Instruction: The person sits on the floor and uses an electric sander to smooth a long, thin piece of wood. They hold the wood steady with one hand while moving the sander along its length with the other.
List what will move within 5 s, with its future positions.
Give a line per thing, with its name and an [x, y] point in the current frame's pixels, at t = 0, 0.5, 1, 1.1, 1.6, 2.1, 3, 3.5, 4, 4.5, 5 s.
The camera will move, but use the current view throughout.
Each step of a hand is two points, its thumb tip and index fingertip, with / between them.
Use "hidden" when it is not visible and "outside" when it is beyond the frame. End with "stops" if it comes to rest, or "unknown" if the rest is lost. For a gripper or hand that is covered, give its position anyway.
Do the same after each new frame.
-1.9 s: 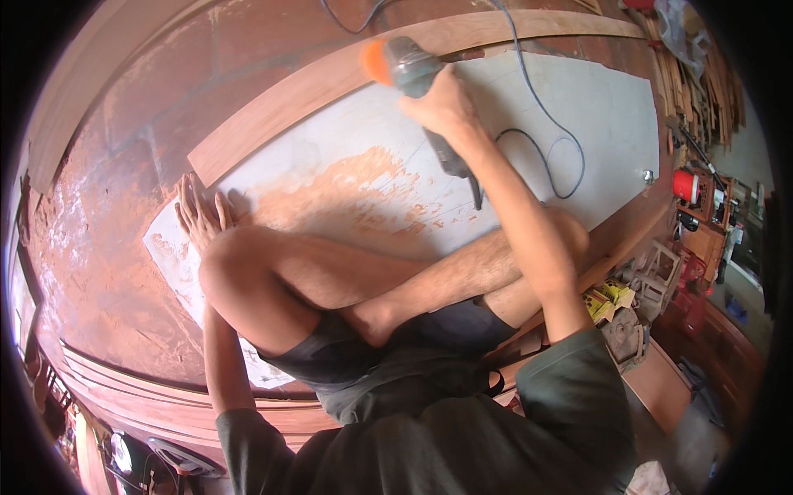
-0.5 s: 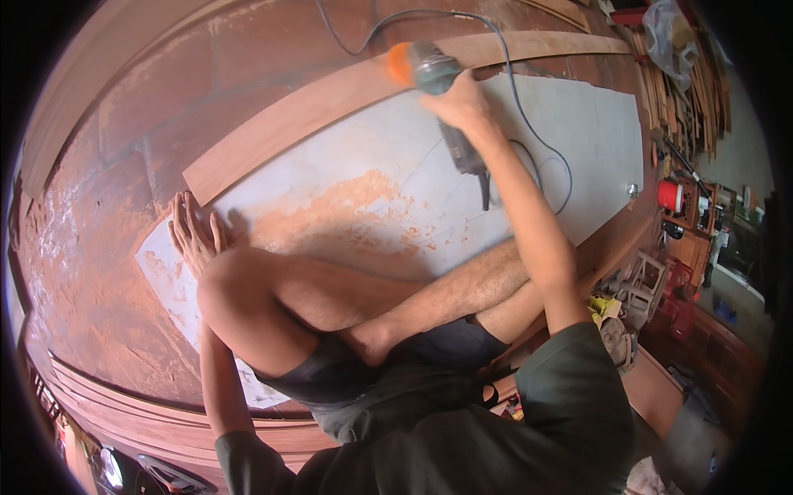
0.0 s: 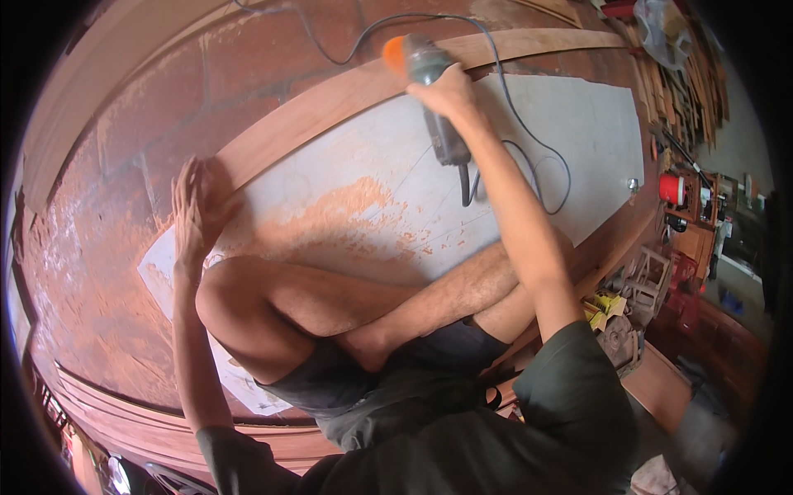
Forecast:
electric sander with orange disc: [435, 82] [423, 114] [446, 106] [419, 115] [432, 112] [361, 163] [464, 113] [433, 125] [431, 116] [483, 88] [489, 99]
long thin wooden plank: [352, 90] [345, 116] [322, 151] [321, 152] [319, 150] [305, 162] [349, 124] [354, 125] [354, 128] [363, 122] [362, 124]
left hand: [229, 199]/[198, 162] [214, 234]/[193, 206] [173, 315]/[153, 291] stops
right hand: [414, 88]/[453, 71] [410, 130]/[440, 98] [425, 125]/[456, 101] [400, 136]/[439, 104] [416, 133]/[441, 111] [367, 182]/[397, 133] [447, 129]/[483, 110] [425, 144]/[456, 115] [424, 130]/[459, 103] [464, 100]/[500, 91] [472, 113]/[505, 99]

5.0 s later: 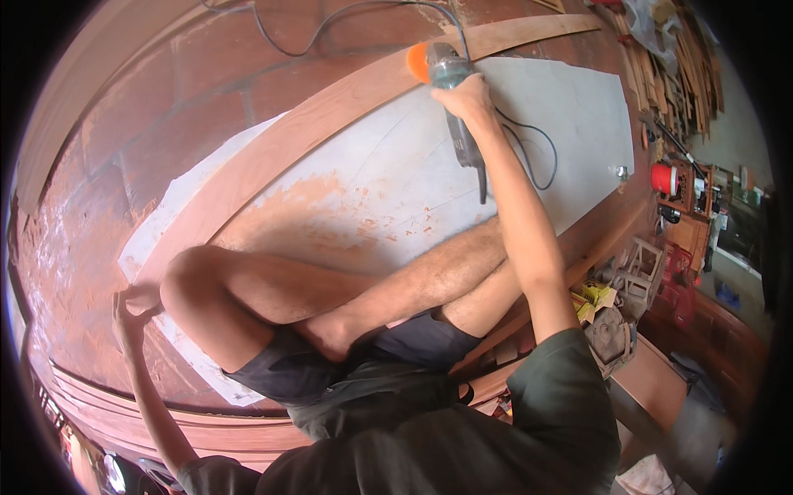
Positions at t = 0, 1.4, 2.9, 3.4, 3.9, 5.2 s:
electric sander with orange disc: [454, 82] [431, 90] [442, 80] [443, 87] [414, 119] [418, 95]
long thin wooden plank: [325, 114] [303, 127] [313, 124] [322, 116] [318, 122] [316, 127]
left hand: [155, 310]/[132, 286] [218, 223]/[205, 206] [229, 224]/[210, 199] [293, 167]/[262, 135] [278, 177]/[249, 150] [256, 203]/[233, 174]
right hand: [435, 96]/[472, 81] [415, 103]/[452, 82] [423, 92]/[464, 76] [429, 102]/[463, 82] [404, 136]/[437, 105] [408, 113]/[442, 86]

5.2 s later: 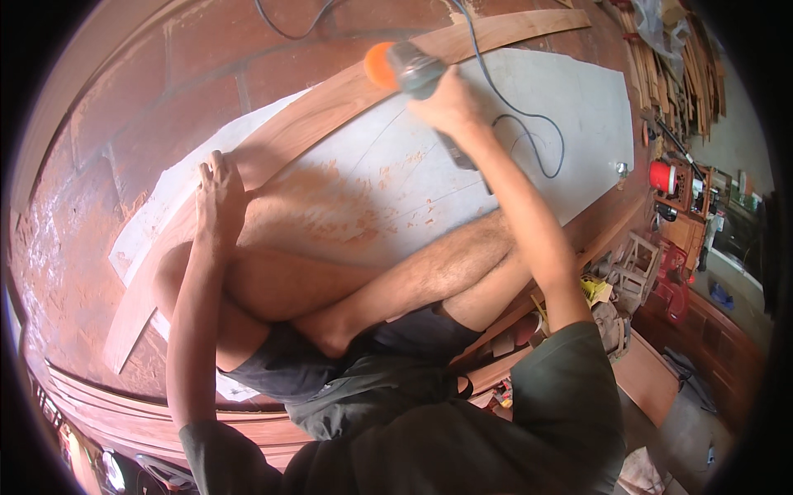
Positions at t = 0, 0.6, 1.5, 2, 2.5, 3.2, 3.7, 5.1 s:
electric sander with orange disc: [425, 84] [405, 93] [450, 90] [382, 112] [448, 75] [427, 86] [477, 57] [480, 86]
long thin wooden plank: [317, 113] [313, 115] [327, 108] [298, 121] [302, 121] [307, 118] [295, 128] [308, 78]
left hand: [252, 191]/[228, 162] [250, 190]/[228, 163] [308, 144]/[281, 112] [258, 179]/[234, 155] [261, 178]/[239, 151] [258, 181]/[236, 152] [251, 154]/[245, 146] [223, 160]/[220, 111]
right hand: [414, 102]/[450, 76] [400, 113]/[437, 80] [436, 105]/[471, 80] [377, 132]/[417, 93] [429, 86]/[472, 70] [413, 100]/[454, 78] [453, 61]/[475, 54] [460, 96]/[491, 86]

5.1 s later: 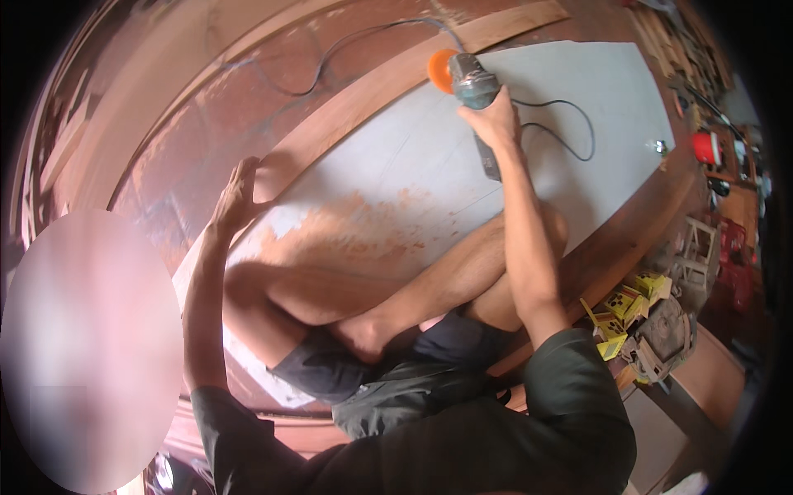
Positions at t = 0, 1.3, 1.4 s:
electric sander with orange disc: [477, 97] [382, 125] [375, 129]
long thin wooden plank: [328, 125] [317, 159] [316, 158]
left hand: [271, 203]/[261, 163] [269, 228]/[255, 189] [268, 228]/[255, 189]
right hand: [459, 111]/[490, 93] [382, 141]/[414, 100] [377, 149]/[405, 106]

